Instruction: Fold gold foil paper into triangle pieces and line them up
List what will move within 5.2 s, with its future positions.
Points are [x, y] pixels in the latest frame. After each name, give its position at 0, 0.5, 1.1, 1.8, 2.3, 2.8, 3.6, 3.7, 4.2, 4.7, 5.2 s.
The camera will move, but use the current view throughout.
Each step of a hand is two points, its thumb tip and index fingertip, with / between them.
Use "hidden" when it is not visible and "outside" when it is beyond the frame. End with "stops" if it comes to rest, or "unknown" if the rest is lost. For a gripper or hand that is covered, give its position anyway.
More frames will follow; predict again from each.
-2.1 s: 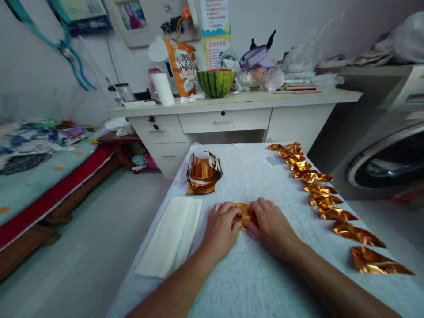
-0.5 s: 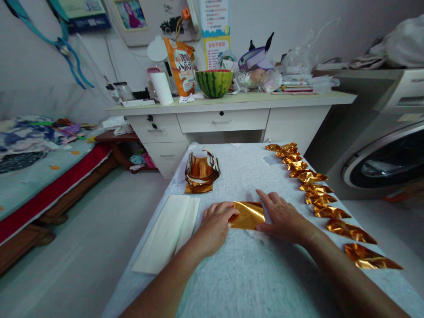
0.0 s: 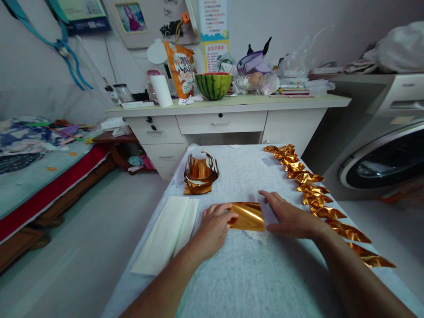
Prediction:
left hand: [224, 227]/[239, 219] [235, 230]/[241, 227] [239, 226]/[241, 228] [230, 225]/[234, 228] [232, 217]/[234, 223] [229, 217]/[230, 222] [230, 216]/[229, 221] [230, 216]/[228, 220] [230, 216]/[229, 219] [230, 217]/[228, 220] [226, 217]/[232, 218]
right hand: [271, 224]/[259, 193] [255, 229]/[251, 227] [254, 225]/[248, 225] [261, 224]/[258, 231] [259, 219]/[258, 225] [258, 216]/[259, 222] stops

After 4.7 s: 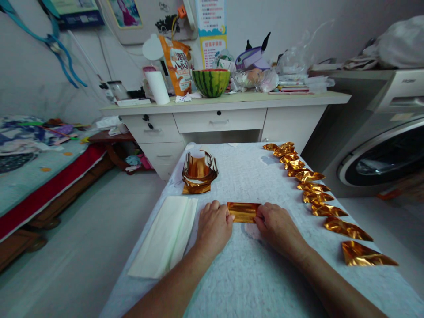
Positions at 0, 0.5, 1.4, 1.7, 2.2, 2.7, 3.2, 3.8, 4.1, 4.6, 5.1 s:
left hand: [230, 216]/[228, 220] [225, 217]/[232, 217] [228, 217]/[233, 217] [228, 218]/[233, 218] [229, 218]/[234, 218] [230, 218]/[236, 219] [234, 224]/[238, 224] [232, 229]/[234, 228] [228, 226]/[228, 230] [231, 223]/[231, 207] [232, 212]/[233, 215]
right hand: [258, 216]/[259, 221] [260, 216]/[260, 219] [238, 218]/[247, 215] [240, 216]/[247, 212] [255, 216]/[254, 200] [267, 217]/[259, 198] [251, 215]/[256, 196] [253, 215]/[251, 195] [258, 217]/[253, 199] [259, 219]/[256, 218] [258, 213]/[259, 218]

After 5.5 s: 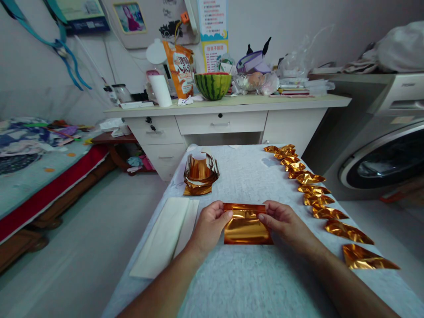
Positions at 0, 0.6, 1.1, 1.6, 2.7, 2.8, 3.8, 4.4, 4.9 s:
gold foil paper sheet with white back: [246, 223] [255, 213] [243, 217] [245, 208] [247, 226] [247, 226] [249, 231] stops
left hand: [234, 212]/[233, 213] [238, 222]/[245, 218] [251, 226]/[248, 210] [229, 206]/[230, 211] [233, 222]/[238, 224] [234, 223]/[238, 225] [237, 229]/[249, 230] [238, 233]/[251, 231] [239, 233]/[250, 231]
right hand: [258, 216]/[262, 219] [262, 205]/[271, 211] [256, 219]/[249, 212] [260, 208]/[263, 205] [260, 217]/[259, 220] [260, 218]/[259, 220] [270, 250]/[262, 233] [278, 250]/[264, 237] [276, 250]/[257, 242]

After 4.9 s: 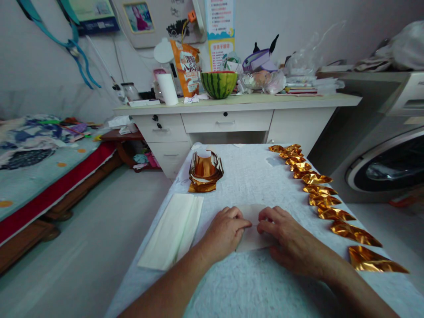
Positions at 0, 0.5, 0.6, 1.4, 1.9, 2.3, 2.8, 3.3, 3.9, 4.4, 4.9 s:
gold foil paper sheet with white back: [252, 227] [249, 224] [248, 224] [248, 221] stops
left hand: [242, 230]/[254, 229] [235, 230]/[246, 220] [233, 226]/[243, 220] [237, 223]/[232, 213] stops
right hand: [280, 248]/[261, 239] [260, 231]/[263, 242] [260, 229]/[262, 240] [261, 225]/[261, 229] [260, 222]/[260, 226] stops

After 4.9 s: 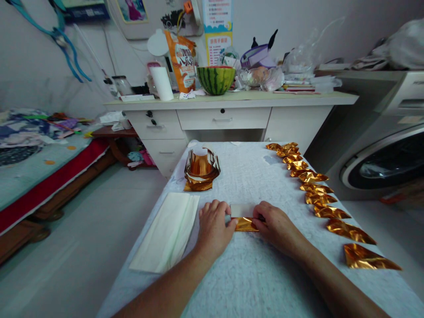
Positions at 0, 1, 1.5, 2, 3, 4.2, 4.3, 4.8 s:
left hand: [232, 219]/[230, 215] [251, 245]/[249, 229] [257, 260]/[253, 229] [259, 258]/[253, 228] [234, 226]/[237, 230] [230, 230]/[238, 227] stops
right hand: [256, 220]/[256, 223] [260, 219]/[258, 219] [266, 218]/[264, 217] [267, 217]/[262, 217] [249, 223]/[252, 223] [254, 226]/[252, 197] [257, 226]/[255, 196] [271, 225]/[260, 199]

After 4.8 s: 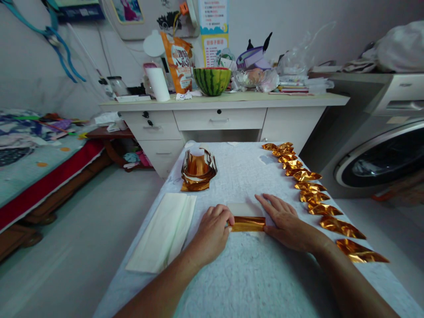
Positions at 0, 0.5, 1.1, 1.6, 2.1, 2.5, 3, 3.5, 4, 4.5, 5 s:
gold foil paper sheet with white back: [248, 219] [245, 220] [242, 214] [247, 202] [239, 208] [236, 221] [242, 220] [243, 211] [241, 222] [240, 228] [240, 227]
left hand: [226, 228]/[234, 227] [229, 228]/[235, 226] [233, 224]/[237, 226] [221, 209]/[226, 208] [227, 219]/[234, 200] [225, 225]/[238, 220] [233, 220]/[238, 221] [232, 212]/[240, 211] [240, 233]/[241, 230] [236, 231]/[242, 224] [236, 230]/[244, 232]
right hand: [266, 223]/[256, 197] [260, 226]/[255, 223] [260, 221]/[253, 223] [265, 209]/[262, 211] [251, 221]/[244, 222] [249, 231]/[240, 233] [261, 219]/[250, 218] [261, 212]/[252, 210] [263, 222]/[251, 222] [253, 231]/[246, 231] [249, 240]/[244, 233]

